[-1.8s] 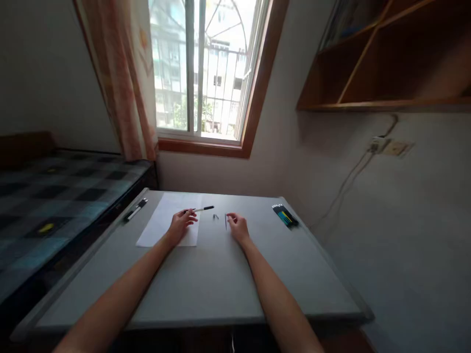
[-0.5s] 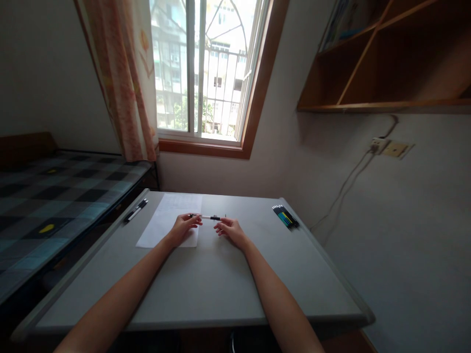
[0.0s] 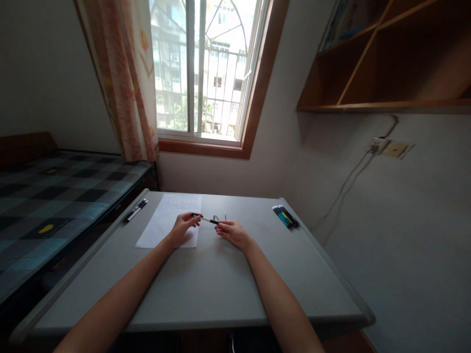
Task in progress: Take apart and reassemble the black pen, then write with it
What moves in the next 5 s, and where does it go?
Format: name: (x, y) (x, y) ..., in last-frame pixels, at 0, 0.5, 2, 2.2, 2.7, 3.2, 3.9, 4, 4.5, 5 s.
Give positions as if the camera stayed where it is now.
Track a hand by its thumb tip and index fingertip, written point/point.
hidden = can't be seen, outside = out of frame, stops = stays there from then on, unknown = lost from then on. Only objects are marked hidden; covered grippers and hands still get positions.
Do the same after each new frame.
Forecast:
black pen barrel: (206, 220) (206, 220) (200, 211) (200, 211) (203, 214) (203, 216) (206, 219) (206, 219) (207, 220) (205, 216)
right hand: (220, 225)/(218, 225) (219, 225)/(217, 225) (234, 214)/(235, 212) (234, 214)/(235, 212) (234, 214)/(233, 212) (234, 215)/(232, 212) (229, 216)/(226, 214) (228, 216)/(225, 215) (225, 218)/(223, 212) (225, 221)/(222, 220)

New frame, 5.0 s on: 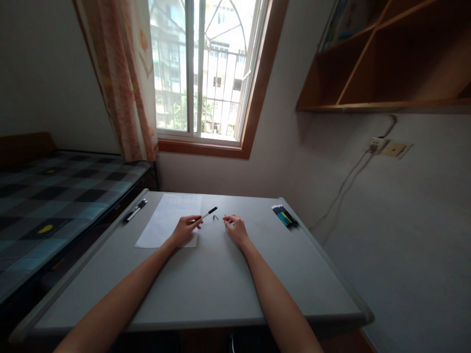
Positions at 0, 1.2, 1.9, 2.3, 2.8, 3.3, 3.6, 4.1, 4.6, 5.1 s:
thin ink refill: (225, 223) (226, 214) (230, 210) (230, 211) (231, 213) (229, 214) (223, 214) (223, 215) (222, 217) (218, 218)
right hand: (224, 221)/(222, 220) (232, 214)/(232, 213) (236, 213)/(236, 211) (235, 213)/(236, 210) (236, 214)/(237, 210) (236, 212)/(238, 209) (232, 213)/(232, 212) (228, 214)/(228, 215) (228, 215)/(228, 217) (223, 219)/(223, 221)

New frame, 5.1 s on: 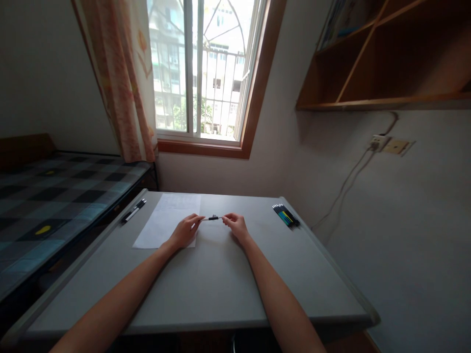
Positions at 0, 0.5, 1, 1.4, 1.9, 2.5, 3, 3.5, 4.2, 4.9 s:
right hand: (223, 218)/(222, 220) (224, 225)/(220, 217) (212, 231)/(214, 220) (224, 224)/(224, 225) (228, 222)/(223, 218) (228, 220)/(224, 217) (228, 215)/(229, 214) stops

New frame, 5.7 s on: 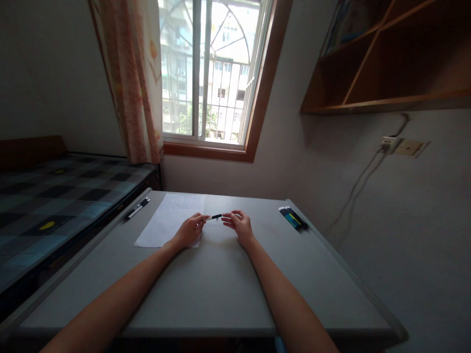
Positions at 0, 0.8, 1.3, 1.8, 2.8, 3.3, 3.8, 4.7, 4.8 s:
right hand: (230, 213)/(233, 214) (226, 216)/(228, 215) (223, 221)/(224, 211) (211, 232)/(213, 217) (223, 224)/(218, 222) (227, 219)/(227, 214) (227, 219)/(225, 216) stops

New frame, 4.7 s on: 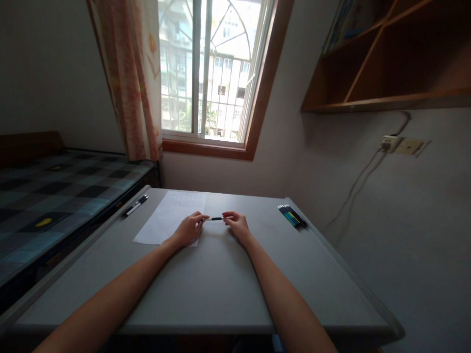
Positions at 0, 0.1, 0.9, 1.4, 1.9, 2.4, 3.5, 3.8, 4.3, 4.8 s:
right hand: (224, 219)/(222, 215) (224, 219)/(222, 215) (224, 216)/(223, 215) (227, 213)/(222, 217) (224, 216)/(223, 219) (223, 217)/(222, 216) (226, 213)/(227, 226) (223, 216)/(223, 216) (224, 216)/(225, 223) (228, 211)/(228, 217)

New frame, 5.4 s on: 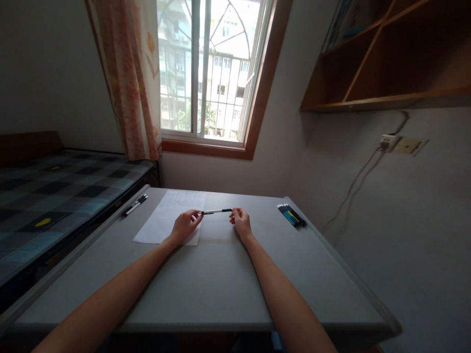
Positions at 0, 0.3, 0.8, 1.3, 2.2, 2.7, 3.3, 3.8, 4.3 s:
black pen barrel: (217, 212) (217, 212) (214, 216) (215, 213) (225, 212) (223, 213) (228, 216) stops
left hand: (203, 216)/(202, 216) (202, 216)/(200, 220) (206, 220)/(204, 220) (206, 218)/(207, 216) (205, 221)/(208, 221) (205, 221)/(208, 221) (205, 222)/(208, 222) stops
right hand: (233, 207)/(232, 212) (232, 208)/(232, 212) (229, 210)/(229, 213) (220, 218)/(215, 211) (215, 221)/(215, 214) (213, 221)/(212, 217) (211, 228)/(215, 224) (211, 228)/(215, 225) (211, 232)/(215, 227)

